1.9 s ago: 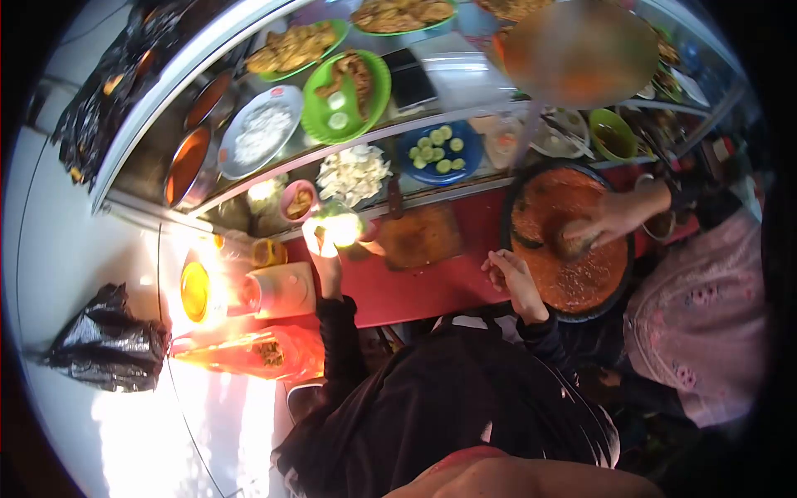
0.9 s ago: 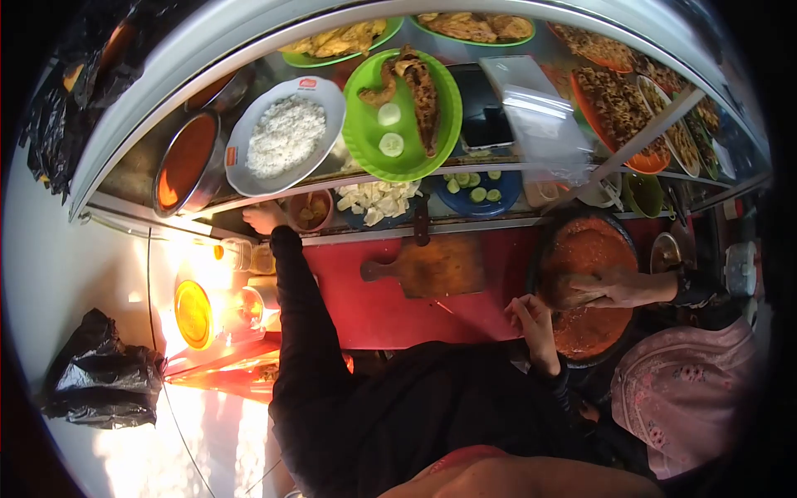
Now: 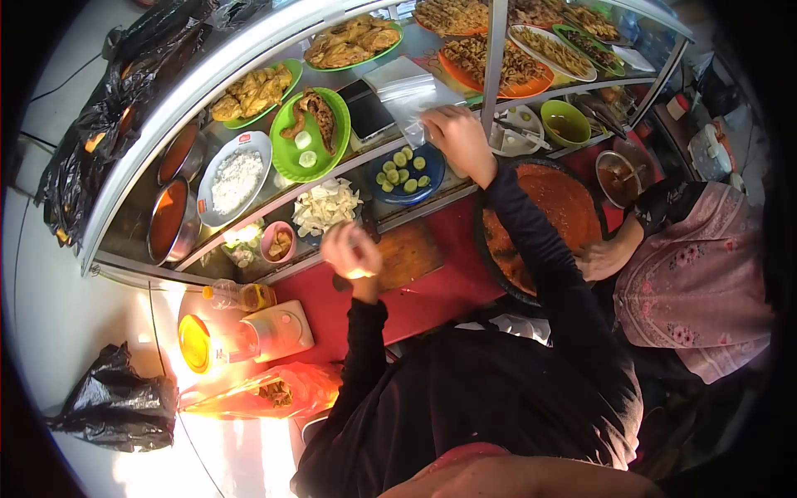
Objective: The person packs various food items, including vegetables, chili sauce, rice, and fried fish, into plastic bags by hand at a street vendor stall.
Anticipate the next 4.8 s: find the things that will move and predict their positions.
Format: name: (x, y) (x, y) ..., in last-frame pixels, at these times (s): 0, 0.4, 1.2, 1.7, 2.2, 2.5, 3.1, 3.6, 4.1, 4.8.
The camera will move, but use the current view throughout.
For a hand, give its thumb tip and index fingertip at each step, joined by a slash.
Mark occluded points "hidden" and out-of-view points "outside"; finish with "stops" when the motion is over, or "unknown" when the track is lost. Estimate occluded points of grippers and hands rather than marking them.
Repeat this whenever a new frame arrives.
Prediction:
clear plastic bag: (412, 105) (419, 86) (510, 269) (456, 286) (464, 302) (437, 323) (374, 325) (368, 344) (401, 308) (392, 314)
bunch of cucumber slices: (395, 171) (395, 171) (395, 171) (395, 171) (395, 171) (395, 171) (395, 171) (398, 168) (368, 239) (380, 305)
left hand: (355, 229)/(350, 221) (437, 131)/(429, 105) (450, 193)/(462, 169) (403, 281)/(405, 277) (431, 301)/(430, 299) (435, 318)/(429, 320) (373, 345)/(370, 328) (364, 357)/(360, 345) (385, 322)/(385, 307) (388, 318)/(383, 299)
right hand: (431, 125)/(425, 114) (446, 82)/(442, 84) (527, 242)/(514, 251) (494, 263)/(482, 268) (495, 278)/(483, 285) (450, 319)/(442, 319) (377, 251)/(386, 246) (393, 177)/(395, 171) (374, 247)/(374, 238) (407, 322)/(397, 311)

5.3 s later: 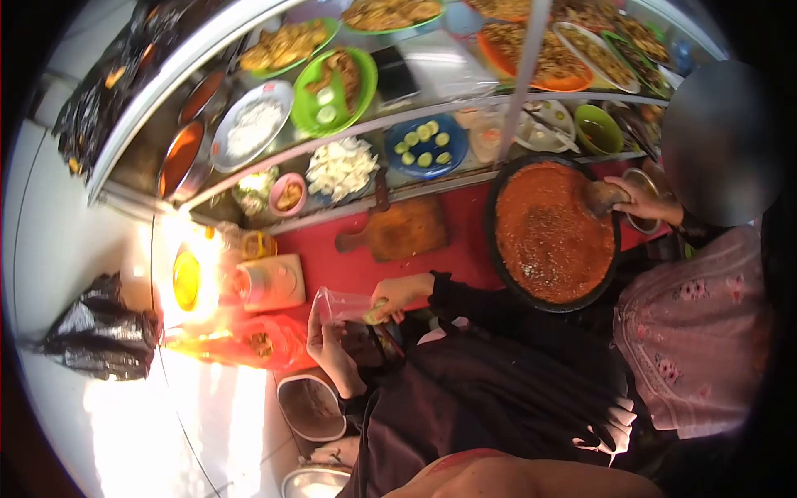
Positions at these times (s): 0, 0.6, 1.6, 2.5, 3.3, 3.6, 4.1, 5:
clear plastic bag: (345, 308) (319, 340) (324, 328) (332, 343) (370, 322) (356, 317) (349, 312) (394, 293)
bunch of cucumber slices: (376, 312) (317, 346) (322, 336) hidden hidden (361, 329) (352, 324) (407, 306)
handful of white cabbage pieces: (341, 167) (341, 167) (316, 158) (335, 325) (364, 307) (352, 297) (343, 291) (395, 283)
left hand: (331, 322)/(319, 303) (320, 355)/(305, 339) (322, 343)/(310, 327) (330, 347)/(317, 334) (358, 322)/(351, 305) (348, 323)/(339, 304) (342, 319)/(329, 301) (381, 299)/(379, 278)
right hand: (379, 319)/(380, 315) (324, 157)/(321, 146) (315, 149)/(315, 148) (332, 346)/(327, 336) (361, 314)/(362, 307) (346, 311)/(344, 308) (338, 294)/(332, 294) (392, 298)/(405, 288)

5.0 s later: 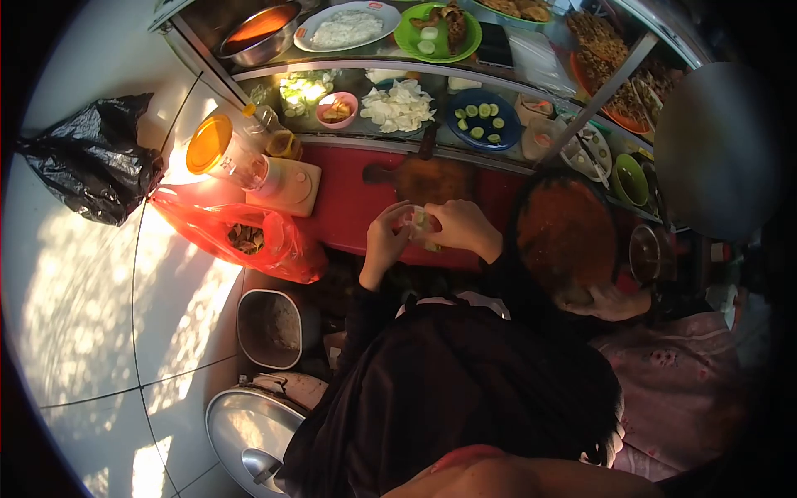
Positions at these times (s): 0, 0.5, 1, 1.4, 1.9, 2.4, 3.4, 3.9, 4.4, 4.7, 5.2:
clear plastic bag: (421, 227) (446, 222) (460, 231) (462, 237) (487, 240) (486, 249) (359, 262) (337, 318) (329, 325) (324, 303) (337, 287)
bunch of cucumber slices: (430, 243) hidden hidden hidden hidden (486, 291) hidden hidden hidden hidden hidden
handful of white cabbage pieces: (421, 220) (445, 218) (461, 230) (458, 235) (479, 246) (494, 264) (357, 272) (336, 323) (329, 329) (324, 307) (337, 291)
left hand: (404, 229)/(410, 209) (437, 227)/(444, 204) (455, 233)/(461, 212) (454, 235)/(456, 221) (475, 248)/(489, 228) (472, 215)/(483, 204) (351, 277)/(349, 252) (331, 335)/(324, 314) (326, 342)/(316, 322) (318, 320)/(312, 298) (327, 304)/(323, 281)
right hand: (421, 227)/(435, 225) (459, 228)/(461, 219) (468, 261)/(467, 244) (477, 254)/(481, 248) (469, 273)/(493, 229) (489, 285)/(480, 284) (395, 119)/(407, 102) (248, 244)/(248, 242) (253, 236)/(253, 233) (237, 236)/(238, 230) (224, 230)/(226, 223)

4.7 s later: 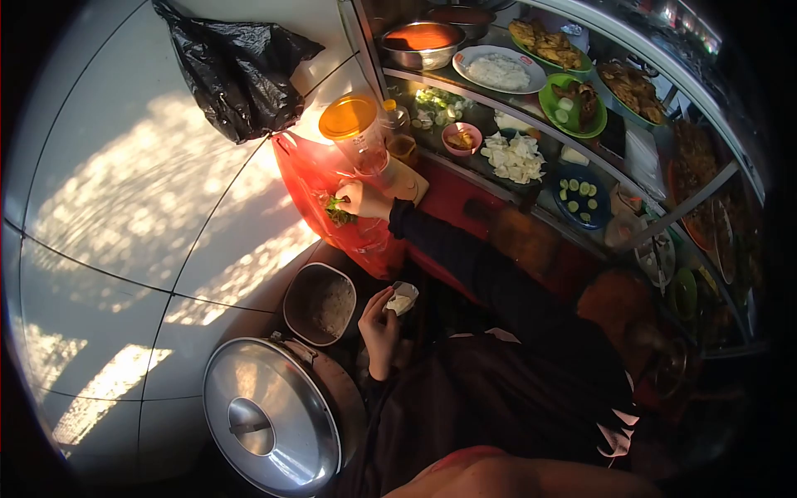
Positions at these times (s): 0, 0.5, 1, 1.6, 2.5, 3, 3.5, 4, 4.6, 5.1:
clear plastic bag: (401, 299) (419, 290) (399, 290) (439, 256) (508, 256) (510, 259) (516, 273) (517, 273) (528, 266) (537, 258)
handful of white cabbage pieces: (398, 303) (416, 293) (400, 298) hidden hidden hidden hidden (502, 287) (512, 276) (522, 266)
green herb sprig: (339, 209) (338, 206) (324, 177) (430, 246) (506, 254) (509, 259) (516, 274) (514, 277) (521, 270) (544, 257)
left hand: (388, 312)/(392, 290) (402, 300)/(409, 280) (387, 299)/(388, 276) (432, 248)/(435, 224) (501, 250)/(512, 231) (502, 258)/(513, 238) (509, 258)/(522, 245) (506, 275)/(511, 250) (510, 282)/(515, 266) (516, 274)/(522, 258)
right hand: (340, 209)/(342, 203) (331, 197)/(334, 192) (326, 170)/(329, 166) (446, 249)/(443, 244) (515, 266)/(510, 254) (512, 271)/(502, 256) (519, 282)/(514, 274) (525, 284)/(515, 282) (537, 284)/(523, 272) (579, 288)/(563, 262)

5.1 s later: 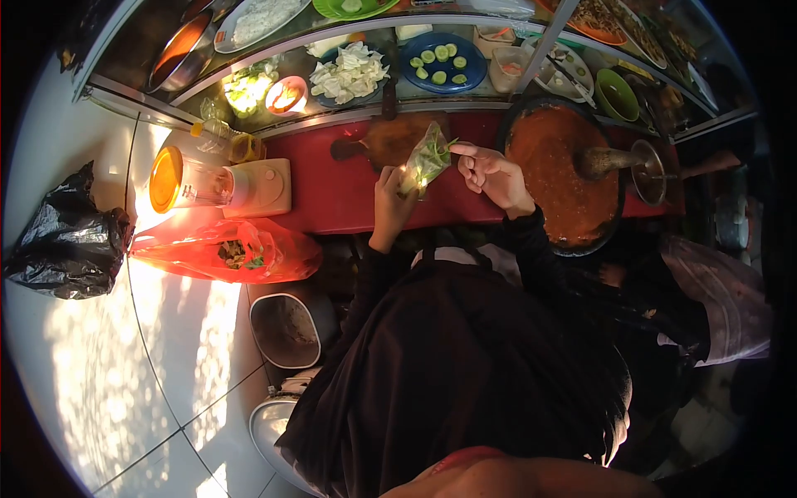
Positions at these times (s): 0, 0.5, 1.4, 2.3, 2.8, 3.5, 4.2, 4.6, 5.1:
clear plastic bag: (426, 159) (436, 169) (428, 193) (420, 185) (424, 179) (377, 175) (325, 121) (247, 92) (247, 91)
green herb sprig: (432, 153) (435, 166) (426, 192) (411, 175) (416, 181) (388, 187) (329, 121) hidden hidden
left hand: (415, 190)/(410, 171) (421, 192)/(418, 169) (418, 204)/(419, 182) (421, 199)/(422, 184) (428, 200)/(428, 187) (404, 191)/(395, 179) (306, 118)/(313, 116) (248, 90)/(231, 93) (251, 100)/(241, 96)
right hand: (488, 168)/(452, 151) (461, 165)/(455, 160) (444, 172)/(442, 166) (512, 235)/(509, 231) (436, 189)/(437, 171) (388, 184)/(390, 179) (362, 169)/(367, 182) (433, 167)/(435, 182) (447, 144)/(448, 154)

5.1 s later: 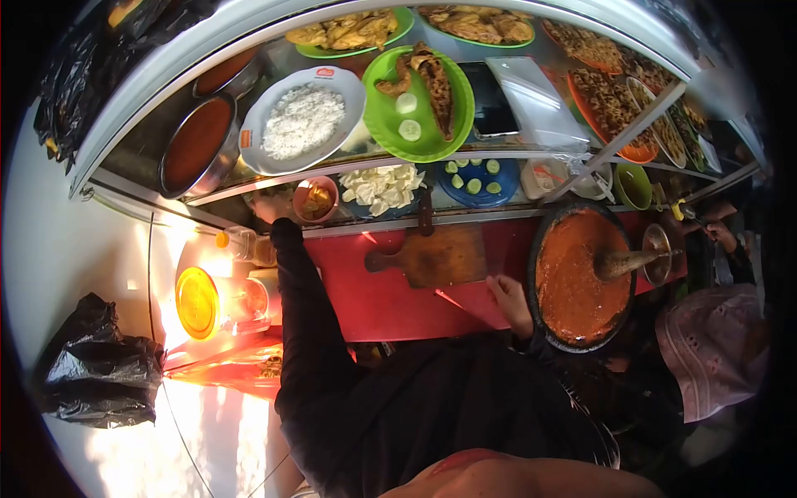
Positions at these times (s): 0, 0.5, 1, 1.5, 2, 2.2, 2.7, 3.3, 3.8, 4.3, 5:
clear plastic bag: hidden hidden (552, 141) (489, 285) (444, 295) (444, 298) (411, 276) (401, 273) (402, 285) stops
clear plastic bag: hidden hidden (564, 152) (497, 283) (453, 301) (452, 301) (457, 284) (512, 322) (428, 322) (424, 329) (422, 338)
left hand: (273, 194)/(261, 187) (305, 211)/(286, 211) (434, 284)/(429, 273) (469, 303)/(477, 303) (438, 286)/(444, 287) (451, 300)/(454, 298) (398, 290)/(398, 290) (373, 288)/(366, 287) (427, 324)/(419, 323) (418, 344)/(414, 324) (410, 349)/(409, 337)
right hand: (490, 276)/(490, 285) (559, 166)/(559, 150) (581, 184)/(581, 178) (478, 313)/(482, 312) (471, 314)/(474, 308) (462, 307)/(465, 300) (480, 285)/(480, 286) (516, 292)/(520, 296) (450, 337)/(458, 327) (465, 173)/(460, 163) (456, 160)/(455, 143)

